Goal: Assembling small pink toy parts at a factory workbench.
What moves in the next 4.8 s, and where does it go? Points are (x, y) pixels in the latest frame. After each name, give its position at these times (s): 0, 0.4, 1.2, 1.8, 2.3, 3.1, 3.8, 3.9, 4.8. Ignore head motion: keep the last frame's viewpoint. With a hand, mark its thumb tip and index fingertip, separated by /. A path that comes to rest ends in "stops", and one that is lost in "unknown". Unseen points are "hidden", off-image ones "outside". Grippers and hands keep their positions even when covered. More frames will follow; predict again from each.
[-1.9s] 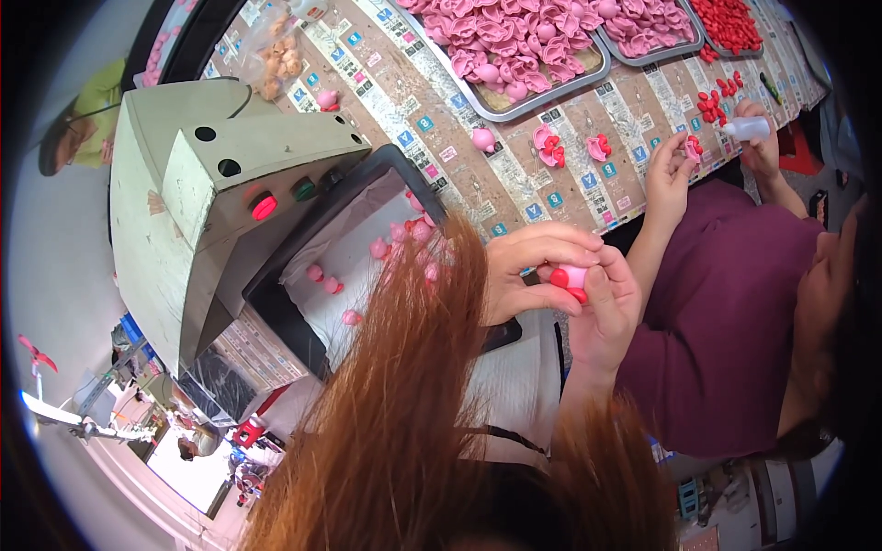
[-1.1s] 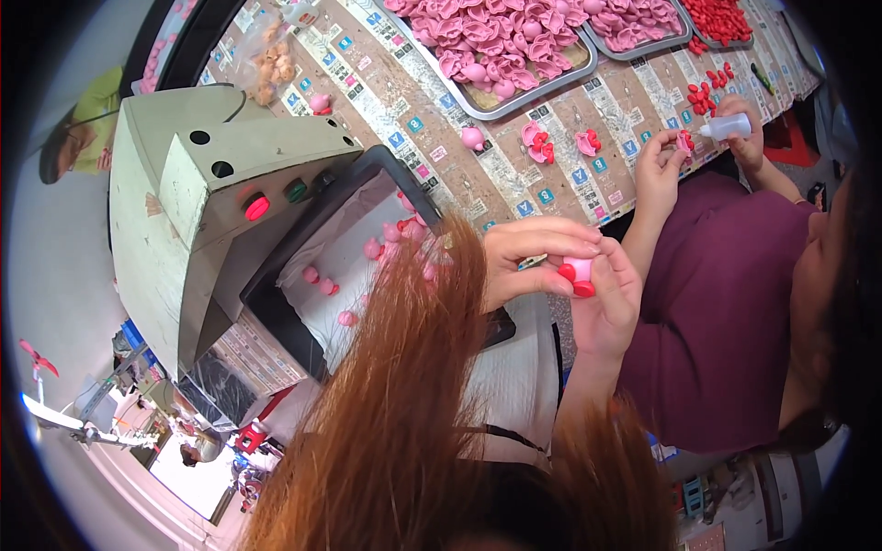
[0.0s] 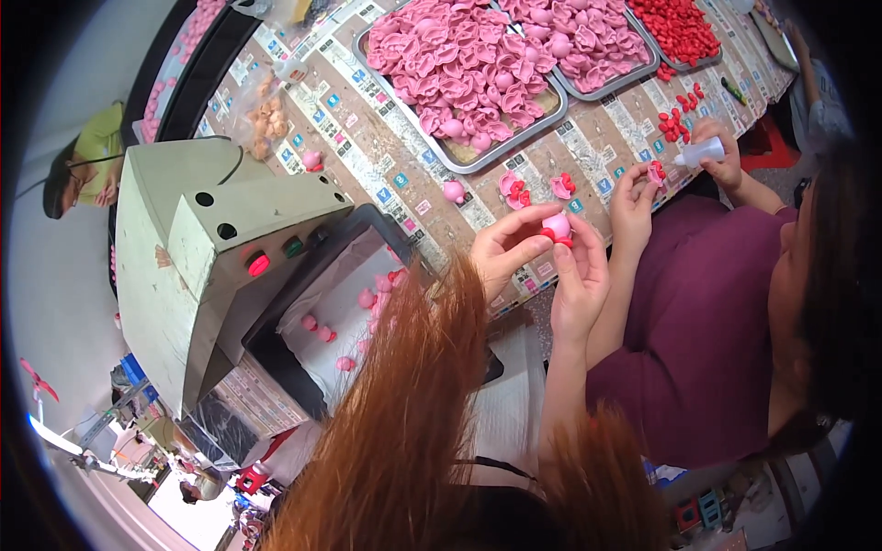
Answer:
pink toy body with red feet: (555, 231) (559, 216) (546, 213) (554, 222) (553, 235) (557, 274) (556, 269) (556, 262) (549, 254)
pink toy shell half: (557, 223) (559, 210) (547, 210) hidden hidden (564, 272) (562, 266) (564, 257) (556, 248)
left hand: (547, 242)/(556, 207) (551, 225)/(563, 195) (538, 218)/(551, 198) (535, 207)/(551, 209) (536, 218)/(547, 223) (556, 288)/(568, 252) (545, 269)/(567, 238) (538, 264)/(562, 229) (541, 260)/(555, 225)
right hand: (559, 246)/(572, 219) (560, 230)/(573, 200) (549, 223)/(558, 199) (542, 224)/(554, 211) (544, 237)/(557, 230) (554, 266)/(575, 266) (561, 268)/(574, 260) (564, 286)/(580, 276) (576, 284)/(564, 265)

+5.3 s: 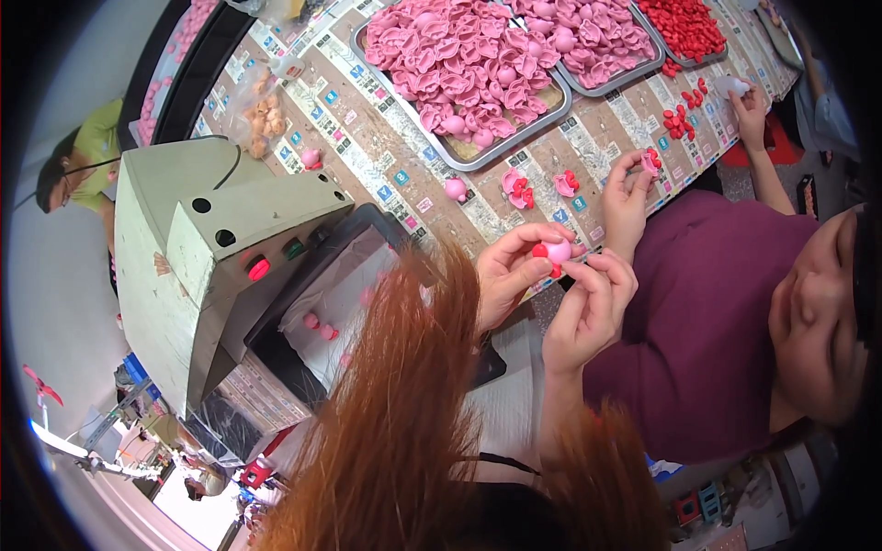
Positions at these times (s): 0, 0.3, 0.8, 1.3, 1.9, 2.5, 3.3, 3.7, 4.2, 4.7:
pink toy body with red feet: (553, 255) (551, 253) (540, 246) (529, 249) (523, 267) (537, 270) (455, 224) (460, 198) (492, 232) (499, 245)
pink toy shell half: (558, 251) (557, 248) (546, 242) (537, 247) (527, 253) (541, 257) hidden hidden hidden hidden
pink toy shell half: hidden hidden hidden hidden hidden hidden (592, 52) (525, 176) (509, 232) (522, 246)
left hand: (550, 264)/(559, 236) (548, 262)/(556, 235) (538, 250)/(545, 224) (532, 252)/(529, 217) (526, 273)/(529, 229) (536, 291)/(542, 234) (465, 238)/(458, 192) (467, 219)/(462, 169) (495, 257)/(492, 206) (505, 270)/(496, 222)
right hand: (586, 279)/(575, 269) (585, 274)/(573, 267) (575, 274)/(568, 254) (571, 264)/(558, 247) (548, 258)/(530, 237) (550, 263)/(528, 256) (592, 43)/(597, 42) (546, 171)/(525, 154) (528, 234)/(519, 212) (527, 254)/(532, 232)

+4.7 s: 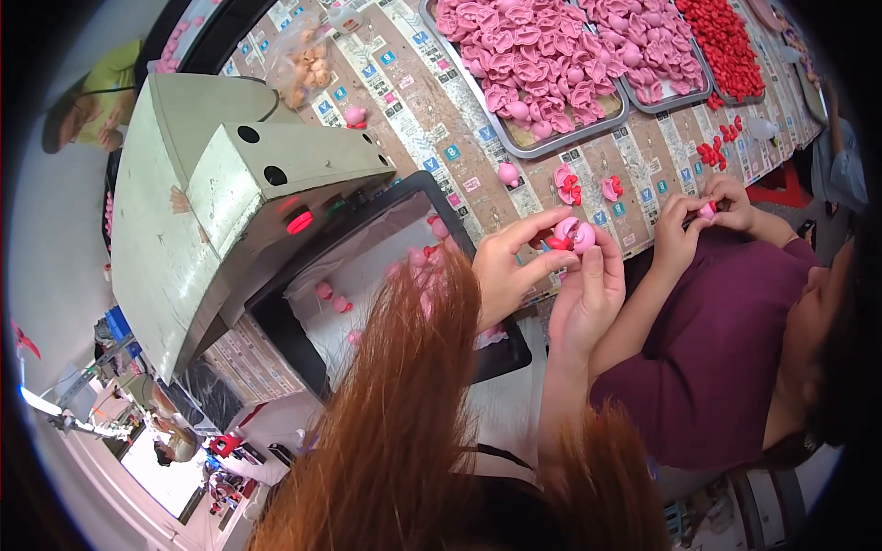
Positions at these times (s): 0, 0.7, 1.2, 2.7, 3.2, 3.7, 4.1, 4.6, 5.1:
pink toy body with red feet: (564, 234) (567, 249) (567, 260) (557, 249) (571, 259) (567, 263) (582, 282) (583, 282) (574, 265)
pink toy shell half: (583, 238) (576, 245) (572, 260) (549, 251) (565, 263) (559, 265) (580, 274) (582, 275) (568, 262)
left hand: (567, 259)/(563, 211) (564, 262)/(567, 219) (565, 283)/(571, 235) (549, 252)/(560, 233) (568, 278)/(568, 233) (569, 281)/(569, 242) (574, 295)/(588, 250) (573, 306)/(591, 254) (568, 290)/(576, 239)
right hand: (589, 247)/(593, 227) (586, 259)/(597, 234) (576, 275)/(587, 240) (559, 276)/(583, 243) (576, 282)/(598, 248) (568, 283)/(587, 257) (571, 292)/(616, 259) (569, 291)/(609, 271) (583, 286)/(596, 251)

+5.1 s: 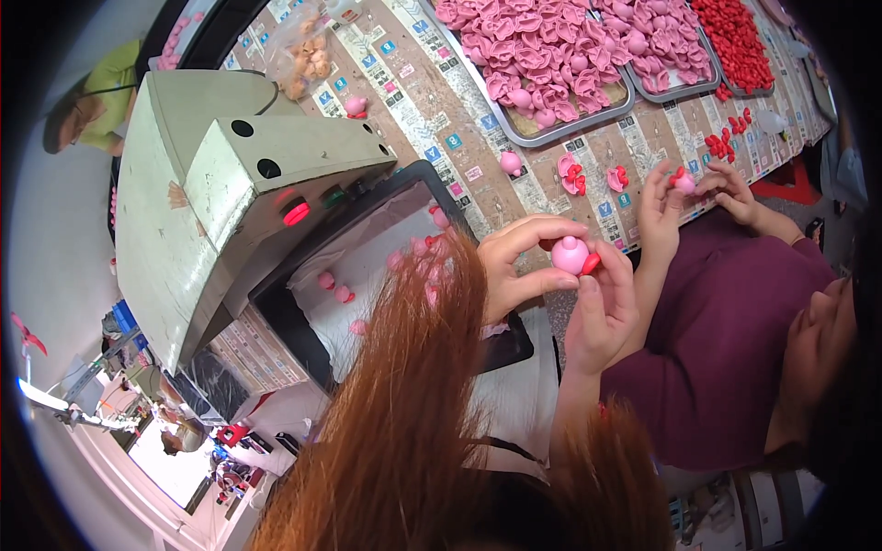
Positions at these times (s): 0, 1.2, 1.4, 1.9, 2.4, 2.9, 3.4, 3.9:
pink toy body with red feet: (576, 258) (542, 242) (514, 232) (505, 230) (512, 266) (505, 291) (505, 300) (507, 306)
pink toy shell half: (569, 255) (532, 244) (505, 234) (495, 232) (504, 262) (506, 287) (507, 293) (510, 300)
pink toy figure with red feet: (684, 182) (684, 182) (565, 222) (592, 250) (564, 280) (549, 292) (539, 299) (540, 299)
left hand: (569, 284)/(578, 231) (545, 260)/(545, 225) (515, 246)/(519, 215) (507, 243)/(511, 211) (519, 273)/(527, 244) (543, 314)/(548, 257) (551, 334)/(556, 266) (553, 327)/(554, 271)
right hand: (585, 280)/(599, 243) (597, 281)/(616, 250) (566, 238)/(593, 215) (583, 260)/(609, 233) (595, 285)/(580, 251) (600, 281)/(566, 259) (586, 281)/(559, 267) (585, 279)/(565, 260)

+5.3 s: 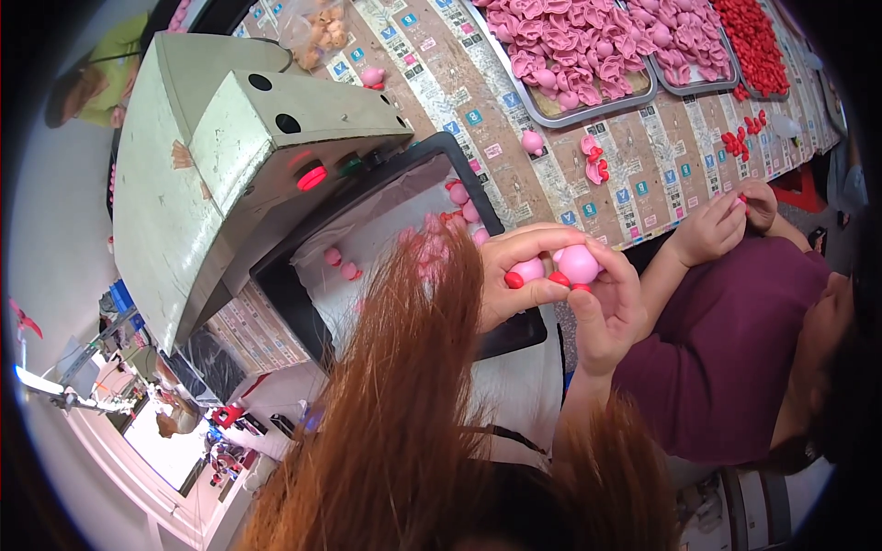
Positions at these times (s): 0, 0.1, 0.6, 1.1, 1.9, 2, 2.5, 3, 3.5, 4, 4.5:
pink toy body with red feet: (524, 273) (523, 275) (546, 295) (529, 283) (531, 258) (530, 257) (533, 257) (541, 281) (535, 258) (536, 267) (535, 269)
pink toy shell half: (529, 270) (529, 271) (552, 295) (536, 283) (535, 255) (534, 254) (536, 254) (537, 254) (538, 254) (539, 263) (538, 265)
pink toy figure with red feet: (576, 267) (576, 268) (582, 253) (571, 248) (578, 250) (577, 251) (576, 247) (581, 245) (588, 250) (590, 254) (597, 259)
left hand: (565, 298)/(575, 238) (565, 299)/(574, 239) (560, 254)/(585, 232) (556, 245)/(576, 229) (570, 262)/(581, 237) (571, 260)/(580, 237) (571, 257)/(579, 234) (571, 254)/(585, 229) (572, 268)/(572, 226) (579, 275)/(580, 241) (578, 274)/(579, 243)
right hand: (569, 294)/(591, 244) (569, 295)/(592, 245) (561, 273)/(594, 233) (560, 269)/(585, 229) (573, 264)/(591, 236) (571, 266)/(591, 238) (576, 260)/(591, 234) (576, 259)/(592, 230) (575, 269)/(601, 233) (579, 275)/(601, 227) (589, 284)/(608, 235)

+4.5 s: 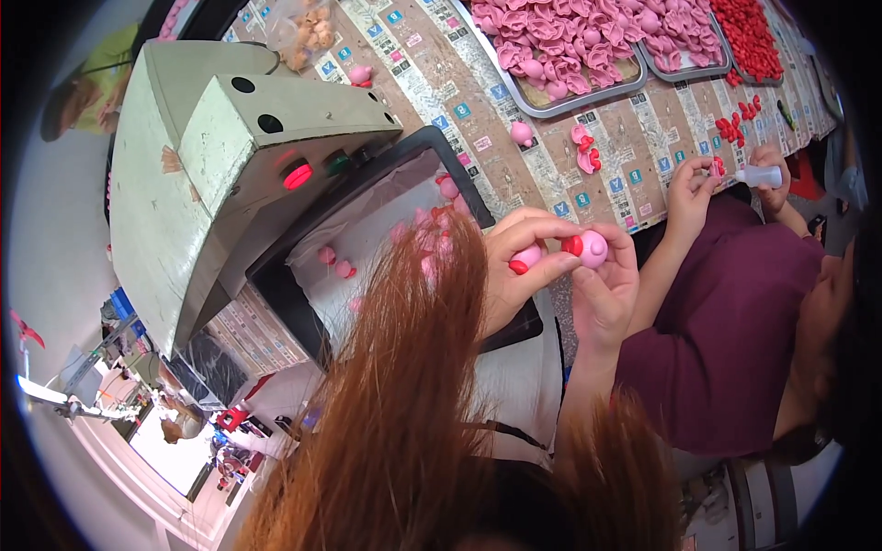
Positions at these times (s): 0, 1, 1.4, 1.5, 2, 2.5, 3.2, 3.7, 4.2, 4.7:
pink toy body with red feet: (525, 259) (521, 256) (516, 253) (516, 253) (521, 217) (538, 217) (564, 242) (580, 255) (599, 249) (588, 267)
pink toy shell half: (528, 255) (525, 252) (519, 250) (519, 250) (517, 224) (537, 229) (559, 237) (572, 257) (547, 220) (578, 264)
left hand: (569, 263)/(569, 232) (563, 250)/(574, 237) (558, 248)/(564, 237) (559, 247)/(566, 236) (510, 213)/(535, 180) (519, 211)/(542, 193) (557, 257)/(558, 217) (576, 279)/(582, 239) (564, 235)/(571, 207) (589, 283)/(590, 247)
right hand: (581, 273)/(599, 224) (614, 260)/(597, 227) (606, 261)/(601, 227) (604, 262)/(600, 231) (600, 252)/(603, 216) (470, 297)/(468, 279) (583, 248)/(574, 222) (597, 258)/(584, 233) (631, 243)/(605, 229) (611, 272)/(615, 243)

